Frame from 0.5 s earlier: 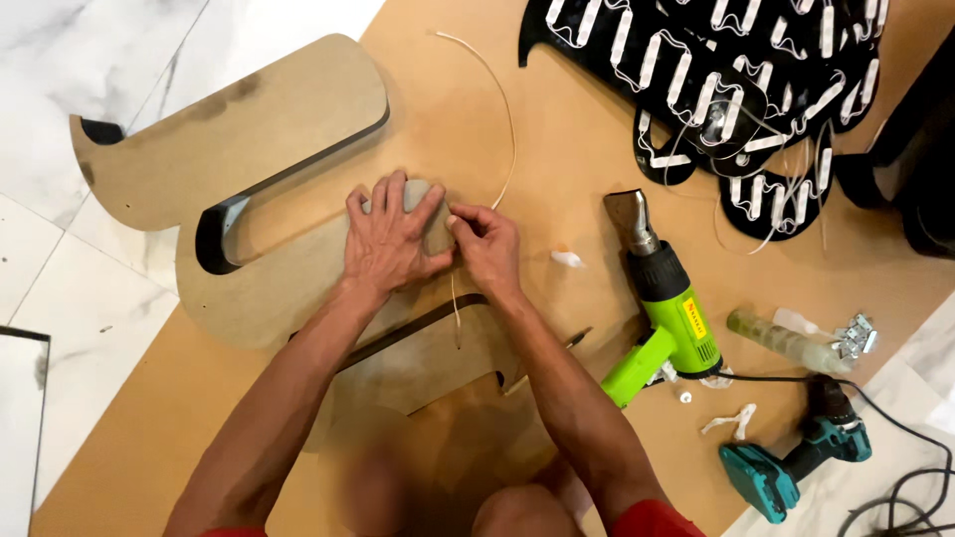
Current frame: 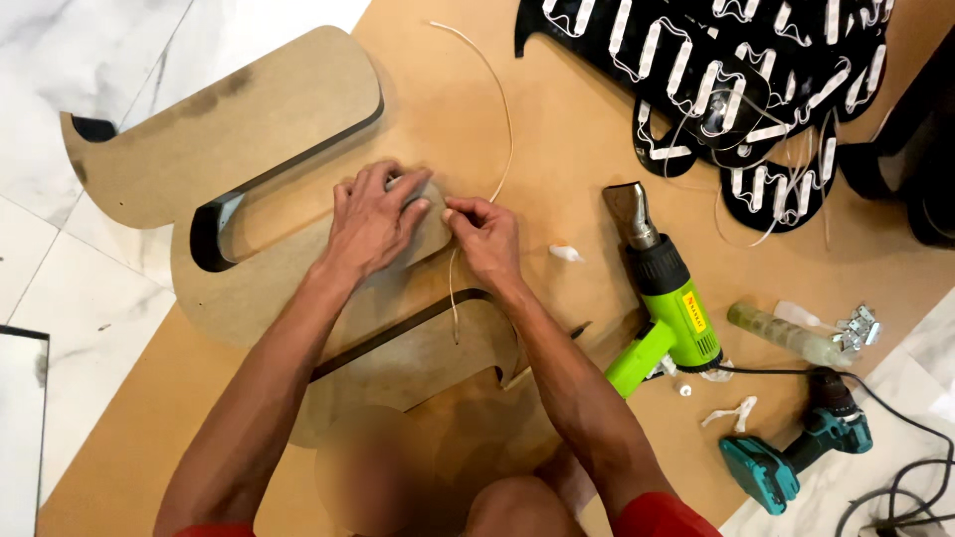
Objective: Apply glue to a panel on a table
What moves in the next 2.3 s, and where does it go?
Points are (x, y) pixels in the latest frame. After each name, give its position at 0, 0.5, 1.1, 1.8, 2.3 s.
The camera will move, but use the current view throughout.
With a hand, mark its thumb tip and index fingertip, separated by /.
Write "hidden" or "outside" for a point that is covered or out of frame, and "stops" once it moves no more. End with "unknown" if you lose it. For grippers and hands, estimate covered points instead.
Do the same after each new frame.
small white glue bottle: (566, 254) (566, 254) (566, 254) (477, 215) (471, 216)
left hand: (424, 199)/(427, 162) (438, 214)/(445, 200) (438, 214)/(444, 199) stops
right hand: (446, 214)/(446, 201) (448, 217)/(446, 203) (554, 263)/(630, 231) (447, 220)/(461, 207) (442, 219)/(454, 203)

